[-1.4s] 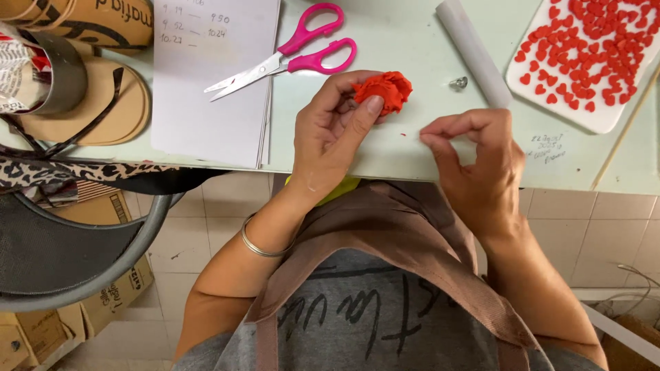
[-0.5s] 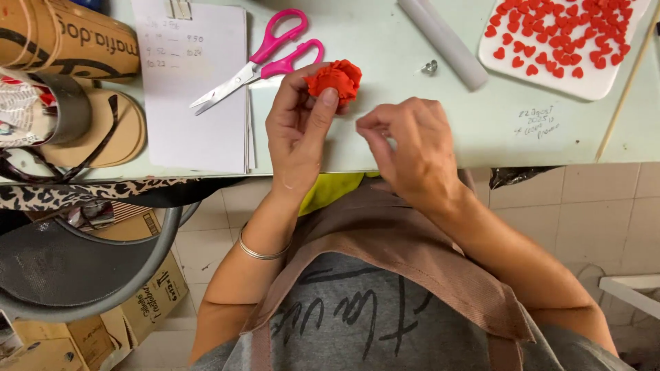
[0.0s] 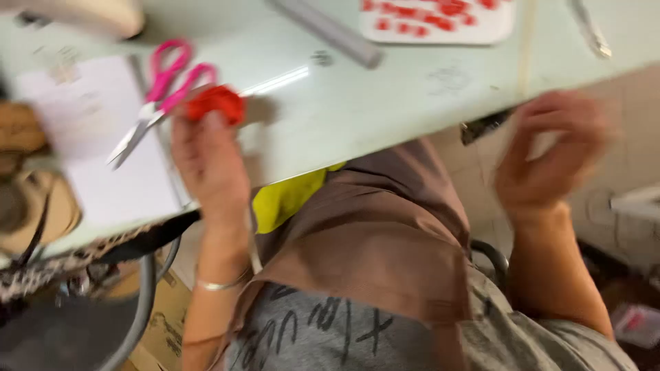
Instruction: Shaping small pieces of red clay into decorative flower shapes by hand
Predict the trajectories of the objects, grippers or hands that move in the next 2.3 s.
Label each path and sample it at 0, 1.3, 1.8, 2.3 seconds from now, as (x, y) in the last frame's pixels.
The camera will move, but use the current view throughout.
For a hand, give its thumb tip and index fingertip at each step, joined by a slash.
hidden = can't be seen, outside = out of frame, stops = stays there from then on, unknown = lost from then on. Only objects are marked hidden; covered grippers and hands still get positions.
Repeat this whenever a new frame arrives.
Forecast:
red clay lump: (216, 105) (224, 131) (202, 110) (217, 113)
left hand: (214, 116)/(205, 95) (220, 119)/(245, 143) (170, 127)/(213, 89) (186, 129)/(212, 76)

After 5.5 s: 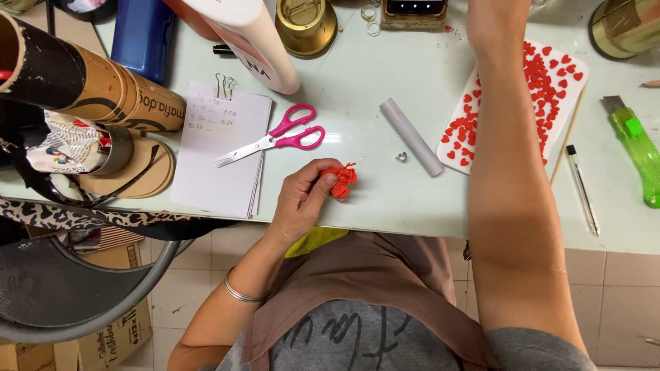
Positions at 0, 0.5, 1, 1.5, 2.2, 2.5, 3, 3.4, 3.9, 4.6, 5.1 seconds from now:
red clay lump: (341, 179) (335, 159) (334, 159) (338, 167) (379, 93) (399, 78) (395, 74) (406, 87) (387, 80) (392, 78) (401, 76)
left hand: (335, 174)/(348, 172) (326, 166)/(334, 149) (325, 166)/(326, 153) (331, 168)/(325, 153) (373, 120)/(354, 91) (404, 92)/(401, 53) (379, 85)/(381, 58) (400, 106)/(399, 67) (380, 88)/(381, 74) (376, 88)/(378, 72) (381, 89)/(388, 67)

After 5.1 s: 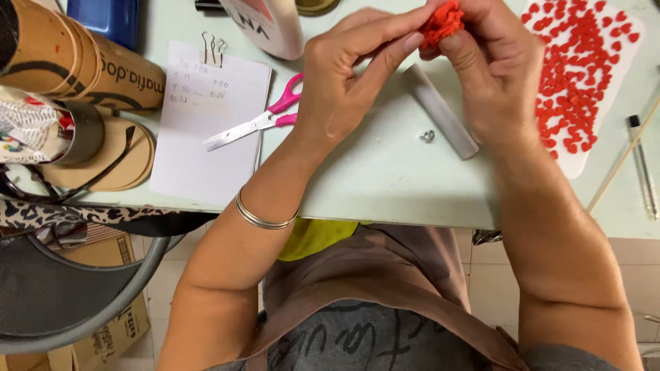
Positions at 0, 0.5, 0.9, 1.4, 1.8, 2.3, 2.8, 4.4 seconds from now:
red clay lump: (441, 23) (425, 34) (409, 32) (433, 13) (447, 29) (427, 38) (443, 29) (382, 142)
left hand: (415, 41)/(428, 7) (429, 56)/outside (402, 31)/(408, 29) (412, 47)/(422, 11) (429, 66)/(431, 33) (403, 35)/(418, 19) (426, 59)/outside (374, 31)/(355, 74)
right hand: (441, 29)/(433, 11) (432, 34)/(417, 7) (426, 71)/(414, 35) (434, 32)/outside (455, 30)/(437, 33) (475, 17)/(429, 29) (451, 27)/(438, 8) (377, 142)/(391, 134)

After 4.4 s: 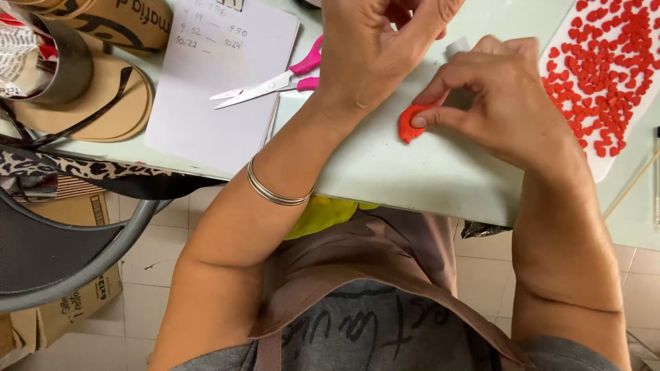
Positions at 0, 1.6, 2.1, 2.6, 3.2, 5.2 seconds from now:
blue cloth: hidden hidden hidden (634, 234) (476, 176) (445, 169)
small grey rolling pin: (457, 48) (501, 1) outside stops
small metal heart cutter: (456, 123) (456, 123) (447, 72) (437, 16) (444, 18) hidden
left hand: outside/(419, 35) (447, 6)/outside (473, 112)/(464, 103) (427, 25)/(407, 33) (440, 27)/(453, 18) unknown

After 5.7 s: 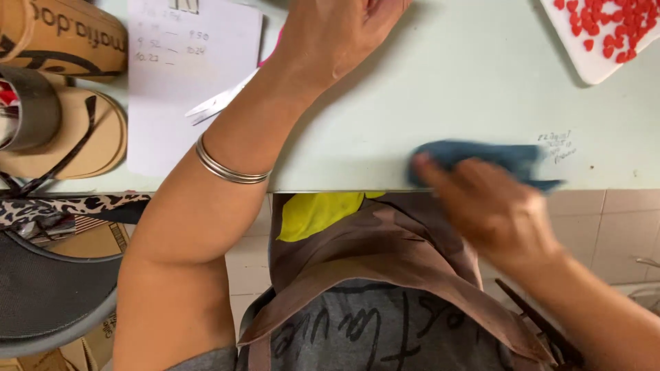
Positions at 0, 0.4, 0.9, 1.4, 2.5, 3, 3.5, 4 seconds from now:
blue cloth: (480, 165) (462, 153) (563, 208) outside hidden hidden hidden hidden
right hand: (460, 170)/(427, 167) (437, 163)/(407, 139) (573, 205)/(567, 177) outside outside outside outside outside

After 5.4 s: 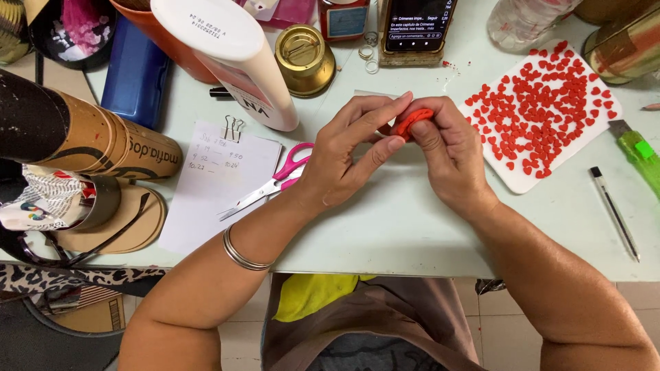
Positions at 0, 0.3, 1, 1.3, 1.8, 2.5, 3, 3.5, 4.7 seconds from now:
red clay lump: (412, 123) (401, 117) (406, 116) (398, 117) (386, 133) (397, 124) (391, 136) (400, 128) (394, 136)
left hand: (398, 139)/(405, 93) (392, 131)/(394, 95) (402, 143)/(400, 95) (394, 134)/(391, 100) (381, 124)/(385, 108) (393, 135)/(391, 97) (382, 133)/(388, 116) (393, 141)/(400, 116) (389, 136)/(400, 105)
right hand: (420, 119)/(405, 114) (408, 118)/(390, 109) (419, 115)/(403, 108) (409, 118)/(393, 112) (404, 129)/(387, 131) (408, 117)/(393, 109) (411, 139)/(400, 128) (403, 133)/(395, 116) (391, 134)/(382, 130)

